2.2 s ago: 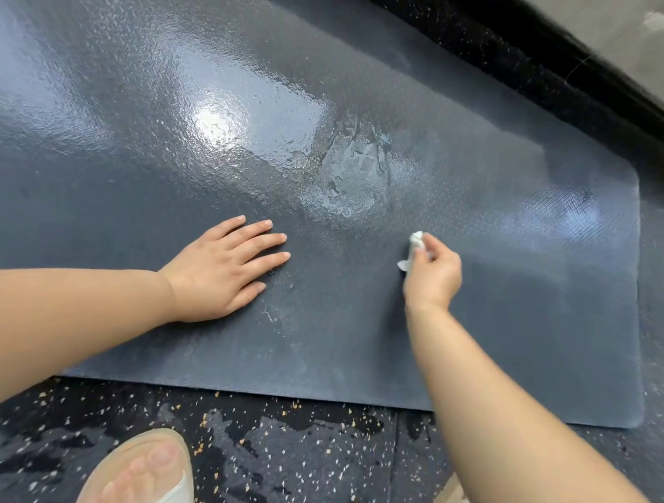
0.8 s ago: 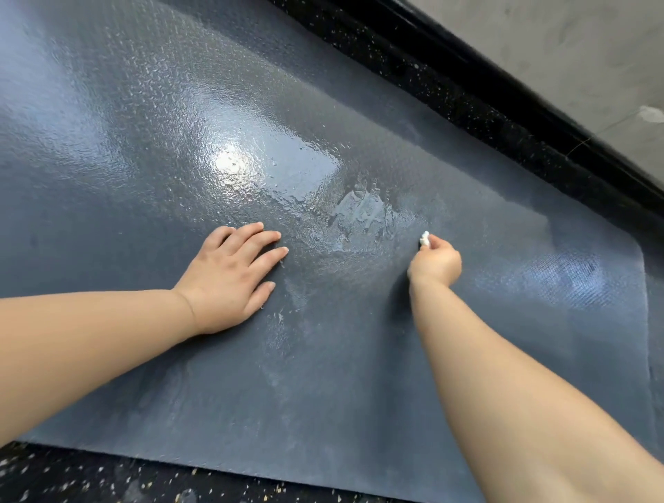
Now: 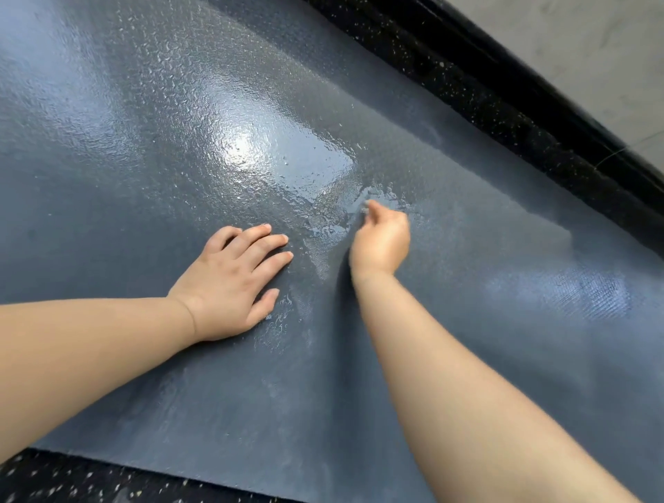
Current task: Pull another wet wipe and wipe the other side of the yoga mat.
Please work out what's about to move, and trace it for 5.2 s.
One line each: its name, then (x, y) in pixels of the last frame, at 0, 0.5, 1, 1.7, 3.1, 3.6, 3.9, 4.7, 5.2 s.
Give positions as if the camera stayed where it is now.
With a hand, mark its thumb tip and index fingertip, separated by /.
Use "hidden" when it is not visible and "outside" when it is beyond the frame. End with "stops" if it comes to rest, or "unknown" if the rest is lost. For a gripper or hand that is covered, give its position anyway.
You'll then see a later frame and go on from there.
crumpled white wet wipe: (366, 211) (430, 195) (423, 178) (428, 154) (408, 277) (405, 241) (397, 239) (440, 195) (436, 131)
left hand: (274, 287)/(272, 258) (279, 272)/(275, 249) (292, 222)/(281, 198) (291, 221)/(280, 200) (283, 222)/(292, 193) (291, 239)/(290, 213) (288, 250)/(287, 212) (324, 160)/(317, 128) (311, 149)/(300, 122)
right hand: (375, 214)/(370, 204) (430, 200)/(429, 191) (425, 168)/(423, 167) (426, 149)/(426, 147) (398, 255)/(416, 257) (402, 230)/(399, 223) (404, 248)/(397, 235) (441, 185)/(437, 194) (447, 136)/(439, 126)

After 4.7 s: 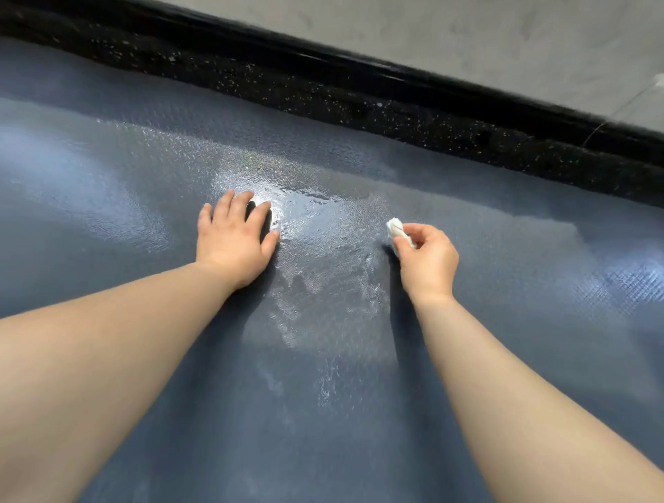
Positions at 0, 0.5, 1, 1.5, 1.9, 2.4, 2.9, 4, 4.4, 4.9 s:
crumpled white wet wipe: (397, 230) (386, 166) (391, 163) (402, 152) (274, 159) (363, 152) (394, 146) (326, 122) (268, 197) (315, 194)
left hand: (275, 228)/(265, 200) (260, 222)/(249, 199) (261, 219)/(250, 201) (260, 220)/(250, 203) (259, 221)/(249, 204) (260, 220)/(250, 204) (260, 220)/(251, 203) (259, 221)/(249, 204) (249, 216)/(240, 197) (247, 220)/(243, 194)
right hand: (393, 221)/(397, 229) (397, 169)/(388, 161) (398, 149)/(396, 151) (402, 141)/(400, 156) (279, 155)/(275, 157) (362, 151)/(362, 152) (399, 145)/(396, 142) (330, 119)/(331, 115) (278, 199)/(267, 198) (326, 199)/(316, 193)

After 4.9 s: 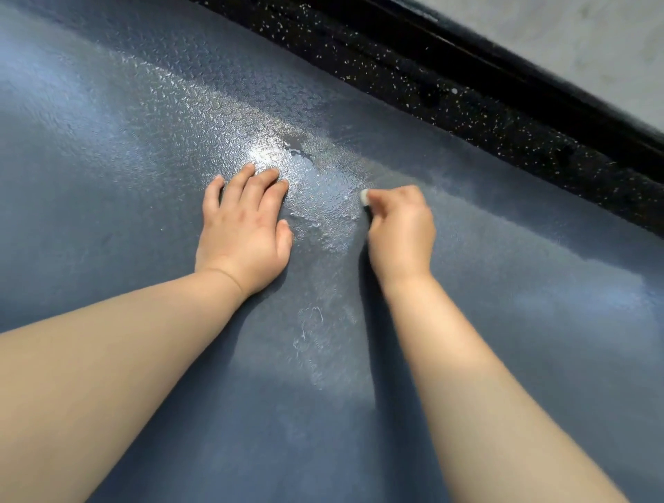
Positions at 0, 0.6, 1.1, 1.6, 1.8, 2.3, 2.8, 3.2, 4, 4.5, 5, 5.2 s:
crumpled white wet wipe: (365, 197) (353, 238) (406, 191) (229, 209) (387, 158) (268, 142) (229, 156) (361, 136) (391, 139) (387, 97) (245, 79) (373, 89)
left hand: (283, 221)/(279, 183) (209, 324)/(205, 282) (164, 297)/(150, 258) (160, 296)/(150, 259) (162, 295)/(150, 260) (160, 295)/(150, 261) (160, 295)/(150, 261) (160, 297)/(151, 263) (193, 244)/(183, 216) stops
right hand: (379, 206)/(366, 196) (367, 243)/(354, 234) (411, 196)/(414, 185) (235, 214)/(233, 205) (391, 153)/(376, 167) (274, 147)/(269, 138) (238, 162)/(227, 154) (374, 149)/(358, 133) (399, 150)/(390, 145) (388, 96)/(374, 101) (250, 80)/(239, 88) (373, 89)/(364, 88)

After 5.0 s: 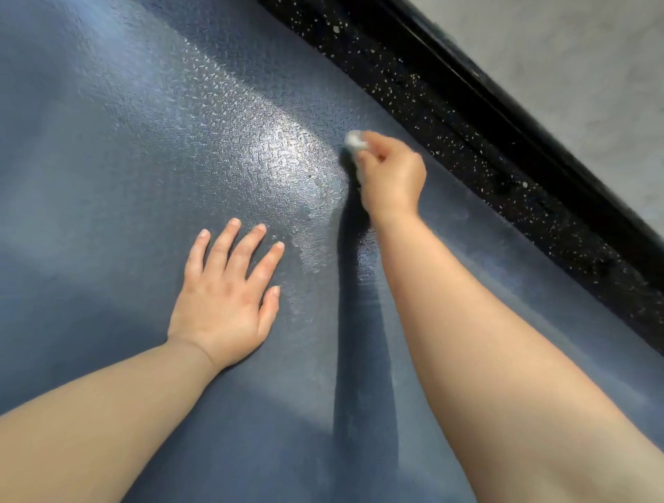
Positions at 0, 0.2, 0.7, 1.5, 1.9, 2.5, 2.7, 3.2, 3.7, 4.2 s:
crumpled white wet wipe: (356, 143) (459, 171) (383, 142) (405, 196) (300, 303) (382, 319) (257, 429) (367, 392) (407, 362) (306, 460)
left hand: (274, 283)/(267, 248) (274, 283)/(267, 248) (273, 283)/(267, 248) (274, 283)/(268, 245) (272, 282)/(269, 240) (199, 461)/(212, 397) (197, 478)/(204, 411) (201, 483)/(203, 414) (198, 490)/(200, 418) (197, 494)/(199, 421)
right hand: (359, 144)/(350, 150) (459, 171)/(452, 168) (386, 146)/(382, 135) (416, 204)/(405, 188) (309, 315)/(297, 300) (392, 333)/(383, 315) (266, 440)/(251, 422) (377, 410)/(366, 388) (417, 379)/(413, 353) (318, 472)/(305, 456)

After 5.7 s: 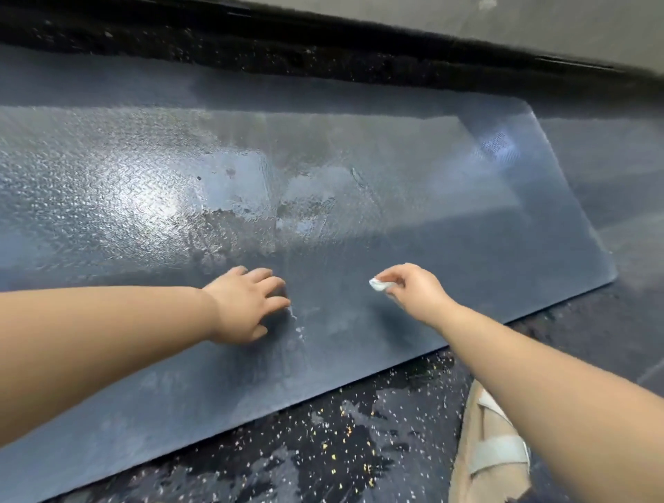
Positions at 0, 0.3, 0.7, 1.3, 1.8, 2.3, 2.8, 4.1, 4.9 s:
crumpled white wet wipe: (380, 284) (417, 312) (315, 359) (286, 352) (342, 289) (372, 288) (344, 318) (300, 310) (330, 249)
left hand: (273, 327)/(295, 295) (257, 342)/(280, 303) (261, 340)/(279, 302) (258, 340)/(277, 300) (251, 340)/(272, 304) (250, 340)/(270, 302) (249, 341)/(269, 303) (225, 339)/(241, 298) (210, 334)/(228, 292)
right hand: (387, 286)/(376, 282) (420, 317)/(415, 307) (316, 363)/(305, 355) (284, 354)/(281, 354) (348, 298)/(342, 285) (378, 292)/(374, 282) (345, 321)/(341, 310) (300, 309)/(296, 301) (331, 253)/(332, 244)

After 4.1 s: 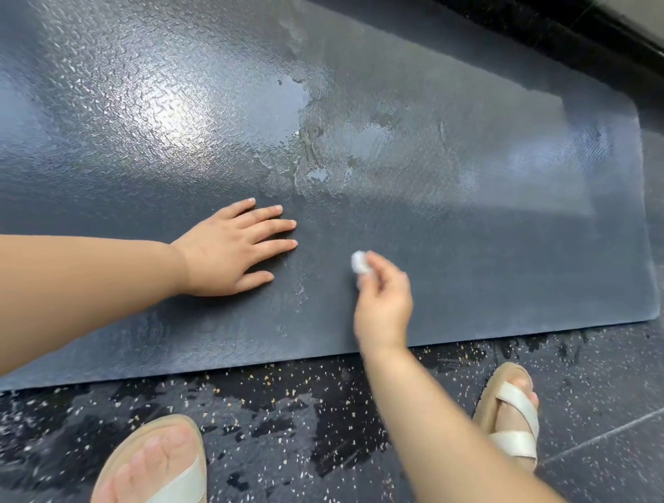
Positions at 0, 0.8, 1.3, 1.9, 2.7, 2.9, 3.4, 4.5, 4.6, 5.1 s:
crumpled white wet wipe: (360, 263) (401, 207) (288, 266) (327, 199) (271, 215) (382, 145) (299, 177) (418, 80) (378, 79) (413, 52)
left hand: (276, 272)/(297, 233) (261, 262)/(287, 223) (260, 261)/(285, 223) (247, 203)/(246, 183) (252, 207)/(250, 188) (264, 199)/(260, 178) (274, 165)/(267, 149) (273, 146)/(261, 121) stops
right hand: (360, 262)/(358, 252) (402, 212)/(404, 203) (305, 272)/(289, 257) (340, 212)/(328, 194) (287, 221)/(270, 211) (391, 154)/(384, 137) (304, 178)/(296, 168) (420, 86)/(411, 86) (387, 87)/(375, 79) (421, 59)/(411, 50)

